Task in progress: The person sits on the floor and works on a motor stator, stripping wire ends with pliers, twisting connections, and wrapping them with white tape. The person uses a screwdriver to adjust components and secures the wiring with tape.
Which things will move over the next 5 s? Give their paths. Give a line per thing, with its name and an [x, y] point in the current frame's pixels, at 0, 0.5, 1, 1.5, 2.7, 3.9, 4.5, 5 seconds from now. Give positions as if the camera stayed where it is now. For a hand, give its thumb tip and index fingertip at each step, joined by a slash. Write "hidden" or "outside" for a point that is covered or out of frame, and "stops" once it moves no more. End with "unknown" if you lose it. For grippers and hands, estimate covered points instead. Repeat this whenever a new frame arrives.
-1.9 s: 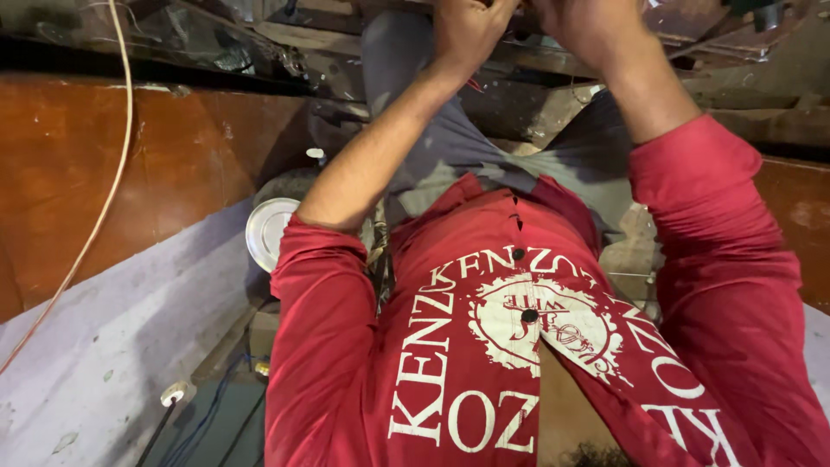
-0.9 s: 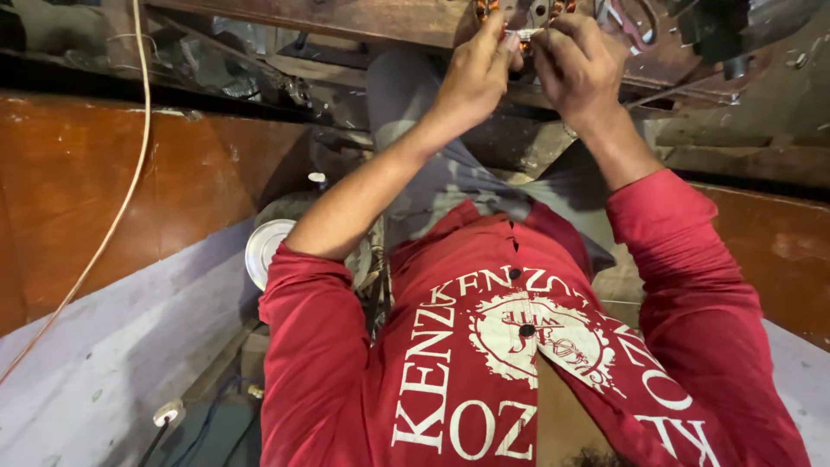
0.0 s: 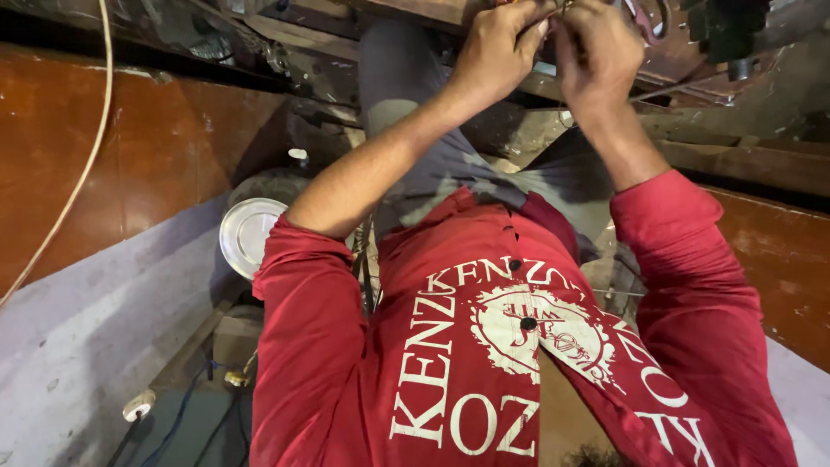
copper-wound motor stator: [551, 10] [559, 23] [556, 22] [557, 29] [554, 17] outside outside outside
left hand: [547, 21]/outside [548, 25]/outside [544, 29]/[562, 2] [544, 28]/[558, 7] [538, 34]/[558, 6] outside outside outside
right hand: [563, 21]/[569, 12] [586, 30]/[581, 8] [569, 23]/[573, 25] [564, 16]/[566, 27] [573, 24]/[577, 11] [591, 45]/[578, 39] [584, 42]/[579, 28] [586, 1]/outside

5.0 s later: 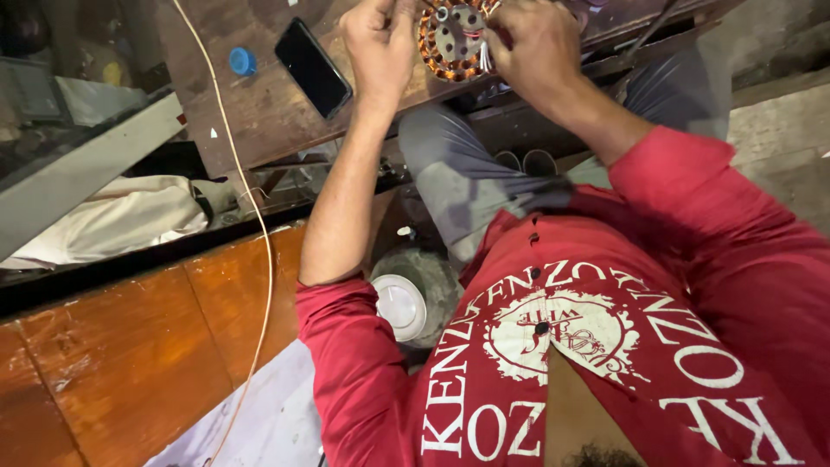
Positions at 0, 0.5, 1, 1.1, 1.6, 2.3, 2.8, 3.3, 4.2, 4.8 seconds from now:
copper-wound motor stator: [456, 40] [459, 43] [462, 49] [464, 46] [466, 47] [462, 46] [484, 28] stops
short black wire piece: hidden hidden [430, 9] [431, 9] [418, 3] [413, 35] [410, 57] stops
left hand: outside/[402, 9] [434, 2]/outside outside/[410, 1] outside/[407, 5] outside [354, 1]/[353, 3] [408, 27]/outside [436, 19]/outside [440, 23]/[435, 4] [436, 22]/[433, 4]
right hand: [487, 35]/[492, 29] [484, 48]/[491, 32] [478, 68]/[486, 18] [481, 78]/[488, 29] [485, 58]/[487, 29] [482, 53]/[486, 41] [492, 40]/[497, 30] [495, 41]/[495, 25] [494, 44]/[499, 32] outside

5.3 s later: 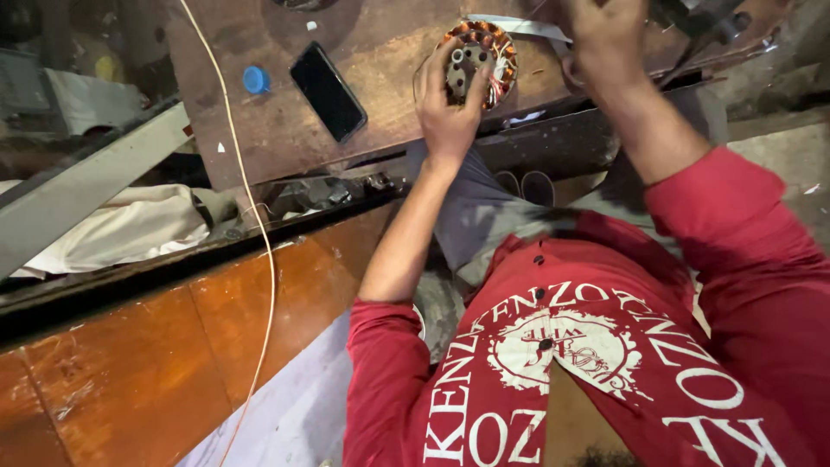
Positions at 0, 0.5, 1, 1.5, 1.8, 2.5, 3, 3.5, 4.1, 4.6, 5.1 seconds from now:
copper-wound motor stator: [476, 65] [478, 78] [475, 88] [483, 85] [477, 76] [476, 91] [481, 99] [481, 98] [485, 104] [478, 112] [480, 109]
green-handled screwdriver: hidden [563, 46] [539, 59] [545, 48] [575, 66] [574, 107] [542, 125] [557, 103] [547, 125] [566, 90] [512, 95]
left hand: [478, 75]/[453, 50] [466, 78]/[463, 58] [465, 86]/[463, 64] [477, 89]/[478, 67] [468, 106]/[480, 81] [467, 113]/[473, 87] [474, 114]/[473, 86] [472, 114]/[468, 86] [474, 114]/[470, 93] [468, 116]/[467, 99] [472, 109]/[469, 90]
right hand: outside/[552, 3] [551, 48]/[560, 31] [530, 59]/[516, 58] [540, 49]/[539, 46] [558, 77]/[570, 60] [552, 112]/[585, 94] [526, 119]/[546, 108] [541, 105]/[575, 88] [531, 121]/[557, 112] [553, 96]/[578, 87] [539, 84]/[530, 83]

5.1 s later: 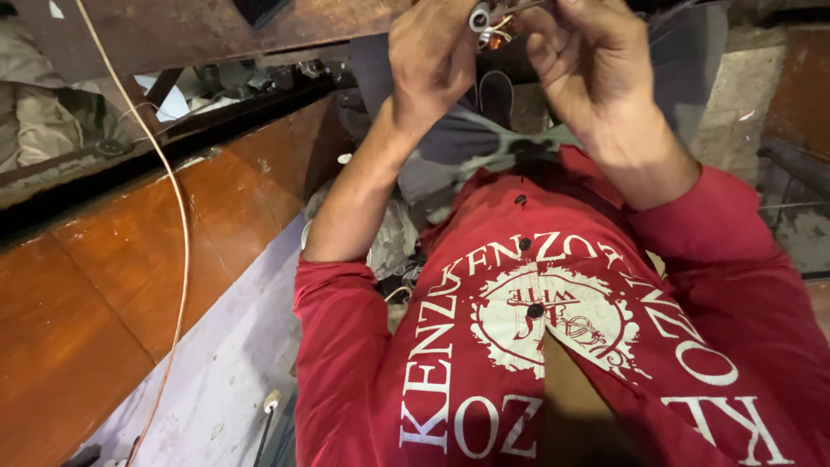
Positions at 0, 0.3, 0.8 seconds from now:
copper-wound motor stator: [488, 19] outside outside
green-handled screwdriver: [534, 4] outside [647, 8]
left hand: [472, 16]/outside outside outside

